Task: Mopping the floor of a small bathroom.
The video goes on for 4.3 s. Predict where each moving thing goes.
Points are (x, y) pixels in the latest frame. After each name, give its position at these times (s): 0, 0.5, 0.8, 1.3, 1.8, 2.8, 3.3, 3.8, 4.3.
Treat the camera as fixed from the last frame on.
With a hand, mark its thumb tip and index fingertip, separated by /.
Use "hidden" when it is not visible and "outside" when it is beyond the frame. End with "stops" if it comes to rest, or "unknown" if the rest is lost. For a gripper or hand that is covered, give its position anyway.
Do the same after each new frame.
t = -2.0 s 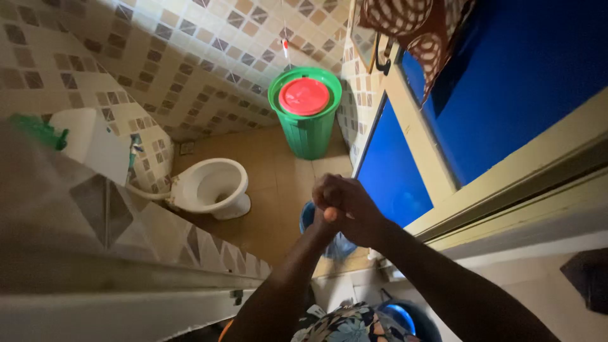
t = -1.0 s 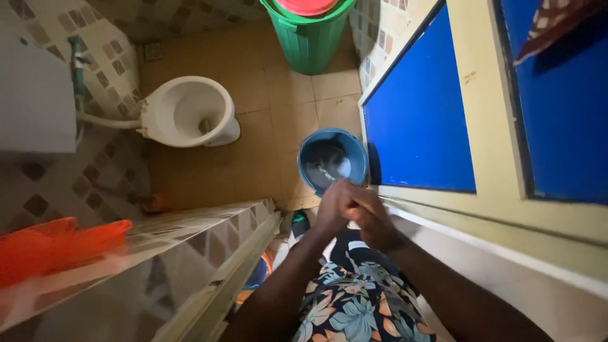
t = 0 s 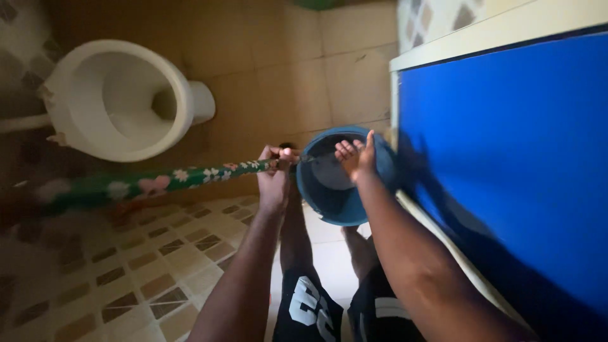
mop with green floral handle: (252, 167) (276, 180) (276, 169) (270, 166) (270, 158) hidden hidden hidden hidden
blue plastic bucket: (346, 176) (346, 176) (347, 167) (347, 110) (366, 84) stops
left hand: (287, 151)/(286, 158) (316, 158)/(312, 164) (319, 151)/(316, 161) (306, 139)/(301, 146) (306, 139)/(304, 144) unknown
right hand: (374, 133)/(357, 143) (378, 141)/(354, 141) (381, 129)/(355, 136) (428, 123)/(389, 129) (427, 121)/(387, 113) unknown

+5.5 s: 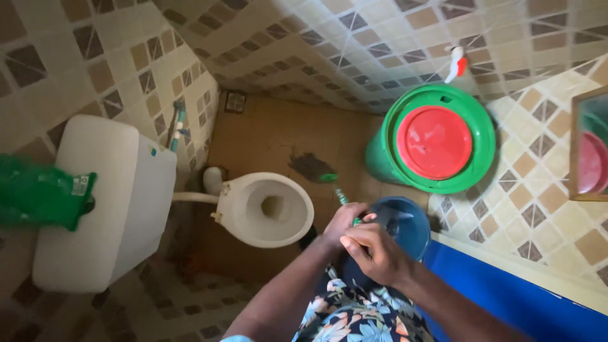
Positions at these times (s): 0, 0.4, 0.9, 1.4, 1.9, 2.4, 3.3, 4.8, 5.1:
mop with green floral handle: (344, 201) (327, 154) (335, 105) (326, 102) (307, 110) (310, 109) (319, 114) (304, 136) (331, 124)
left hand: (371, 216)/(359, 215) (353, 180)/(348, 176) (366, 131)/(354, 132) (356, 128)/(351, 126) (338, 125)/(333, 129) (342, 137)/(337, 135) (341, 135)/(337, 145) (333, 160)/(328, 157) (350, 146)/(341, 149)
right hand: (342, 240)/(348, 244) (344, 195)/(356, 196) (349, 139)/(365, 141) (349, 126)/(356, 134) (331, 133)/(342, 138) (325, 129)/(333, 138) (316, 137)/(327, 144) (335, 167)/(343, 168) (332, 147)/(333, 141)

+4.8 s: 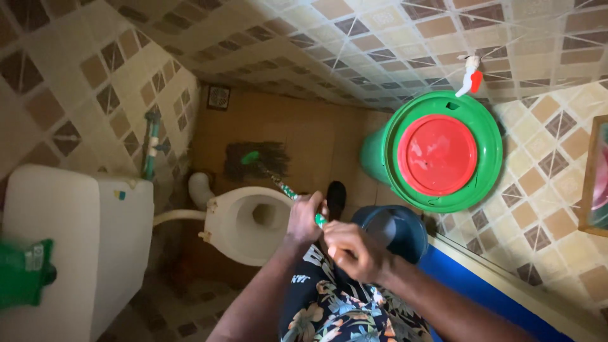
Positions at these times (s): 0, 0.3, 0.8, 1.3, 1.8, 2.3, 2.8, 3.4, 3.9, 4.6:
mop with green floral handle: (290, 193) (322, 184) (324, 196) (378, 215) (389, 249) (447, 281) (390, 313) outside outside outside
left hand: (326, 207)/(320, 204) (345, 194)/(336, 197) (361, 221)/(350, 213) (395, 242)/(386, 234) (415, 270)/(406, 256) (446, 284)/(437, 280) (419, 322)/(408, 315) outside outside outside
right hand: (333, 255)/(343, 251) (329, 244)/(329, 233) (371, 259)/(380, 259) (385, 278)/(384, 268) (457, 323)/(449, 309) outside outside outside outside unknown

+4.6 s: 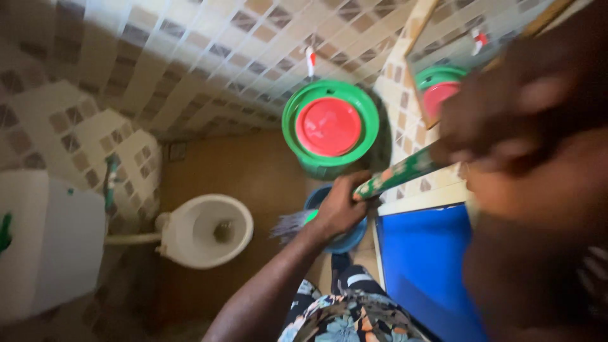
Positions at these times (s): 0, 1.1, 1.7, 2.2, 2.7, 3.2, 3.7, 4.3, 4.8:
mop with green floral handle: (366, 190) (389, 217) (358, 211) (355, 213) (313, 220) outside outside outside outside
left hand: (370, 201)/(374, 178) (380, 224)/(380, 211) (375, 237)/(376, 229) (360, 242)/(358, 235) (348, 235)/(341, 226) (202, 331)/(182, 325) outside outside (184, 322)/(182, 325)
right hand: (582, 76)/(479, 134) (509, 202)/(456, 217) (383, 234)/(383, 239) (359, 244)/(366, 250) (301, 264)/(312, 265) unknown

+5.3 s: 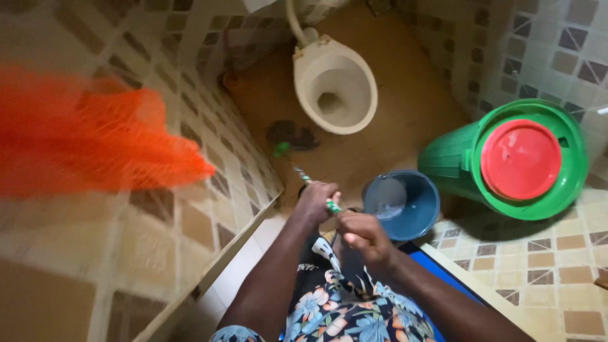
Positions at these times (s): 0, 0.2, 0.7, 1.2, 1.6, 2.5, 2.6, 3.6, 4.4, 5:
mop with green floral handle: (307, 180) (313, 172) (349, 158) (313, 136) (323, 141) (361, 169) (366, 178) (406, 182) (368, 145) (376, 137)
blue plastic bucket: (401, 205) (401, 205) (401, 205) (401, 205) (401, 205) (401, 205) (401, 205) (401, 205) (401, 205) (388, 207)
left hand: (337, 192)/(335, 200) (343, 189)/(338, 192) (372, 185)/(370, 190) (325, 158)/(324, 157) (342, 165)/(339, 166) (379, 195)/(368, 196) (382, 205)/(376, 205) (382, 183)/(381, 183) (385, 151)/(380, 151) (390, 143)/(383, 146)
right hand: (350, 235)/(356, 239) (351, 222)/(361, 230) (369, 199)/(375, 210) (326, 189)/(340, 196) (352, 186)/(353, 197) (360, 208)/(374, 222) (368, 221)/(381, 230) (431, 213)/(409, 179) (444, 174)/(425, 165) (421, 174)/(403, 170)

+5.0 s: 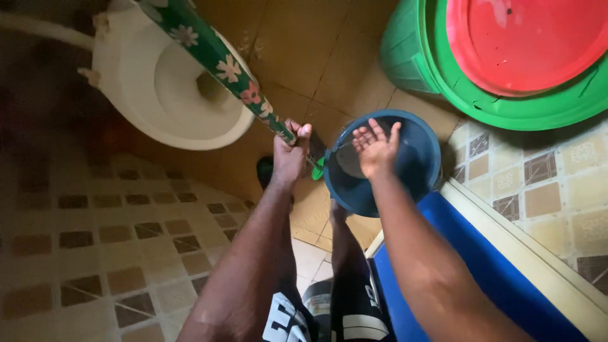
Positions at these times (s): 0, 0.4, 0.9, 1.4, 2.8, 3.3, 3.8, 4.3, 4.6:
mop with green floral handle: (280, 130) (271, 137) (265, 145) (263, 157) outside outside outside hidden hidden
blue plastic bucket: (383, 163) (390, 147) (350, 77) (333, 57) stops
left hand: (309, 126)/(301, 137) (303, 129)/(297, 142) (296, 136)/(293, 146) (303, 152)/(296, 156) outside/(477, 337) outside outside outside unknown
right hand: (400, 124)/(371, 121) (433, 158)/(405, 169) (397, 73)/(365, 89) (375, 118)/(336, 110) outside outside outside unknown

